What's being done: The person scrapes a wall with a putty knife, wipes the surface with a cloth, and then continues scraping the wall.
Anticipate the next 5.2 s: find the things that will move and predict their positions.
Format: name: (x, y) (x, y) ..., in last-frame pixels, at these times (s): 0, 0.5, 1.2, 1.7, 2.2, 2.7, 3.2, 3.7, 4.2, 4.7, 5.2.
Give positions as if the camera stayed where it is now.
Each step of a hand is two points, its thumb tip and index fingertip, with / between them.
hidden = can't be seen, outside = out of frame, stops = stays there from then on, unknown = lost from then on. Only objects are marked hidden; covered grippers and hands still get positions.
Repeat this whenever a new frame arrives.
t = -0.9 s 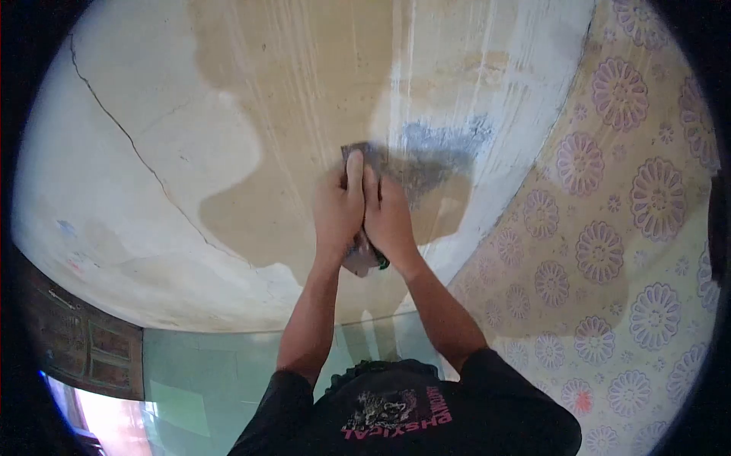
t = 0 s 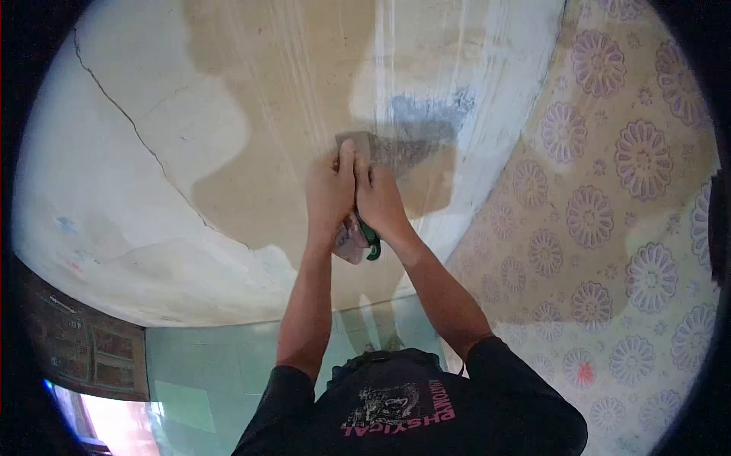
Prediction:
putty knife with green and black handle: (359, 165) (365, 303) (387, 287) (359, 281) (350, 274) (379, 230) (372, 135) (365, 128) (358, 130) (352, 139) (341, 131)
folded reddish-brown cloth: (349, 241) (343, 326) (357, 301) (337, 300) (326, 314) (367, 282) (367, 224) (356, 218) (343, 219) (336, 229) (326, 224)
left hand: (350, 146)/(347, 170) (338, 271)/(341, 287) (355, 291)/(345, 283) (328, 287)/(334, 285) (327, 276)/(335, 282) (364, 233)/(363, 232) (362, 144)/(372, 155) (348, 135)/(363, 149) (343, 134)/(359, 149) (337, 142)/(355, 153) (325, 133)/(351, 155)
right hand: (356, 161)/(355, 181) (365, 318)/(364, 321) (370, 311)/(377, 295) (361, 296)/(362, 278) (358, 282)/(354, 279) (381, 261)/(388, 218) (372, 176)/(373, 133) (365, 175)/(361, 129) (354, 178)/(354, 130) (346, 183)/(348, 136) (335, 180)/(336, 131)

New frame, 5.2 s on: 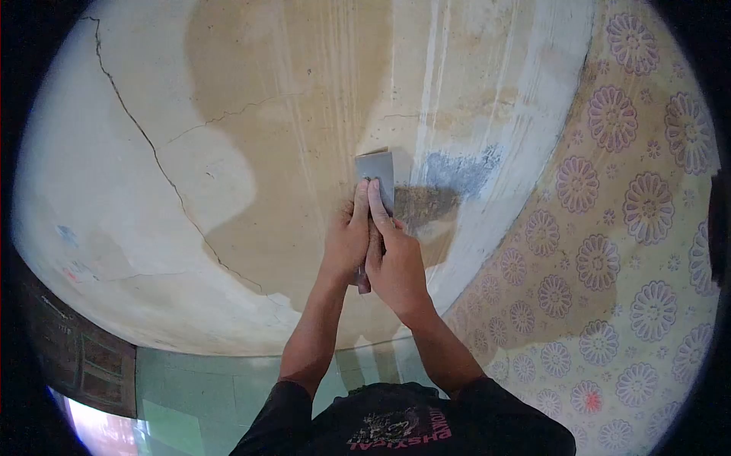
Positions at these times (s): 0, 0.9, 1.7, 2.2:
putty knife with green and black handle: (379, 186) (398, 235) (406, 214) (412, 206)
folded reddish-brown cloth: (361, 278) (372, 305) (383, 286) (394, 280)
left hand: (365, 187)/(386, 210) (389, 232)/(395, 248) (398, 206)/(402, 218) (403, 198)/(406, 214)
right hand: (371, 235)/(377, 187) (392, 261)/(404, 223) (404, 234)/(410, 197) (413, 230)/(412, 195)

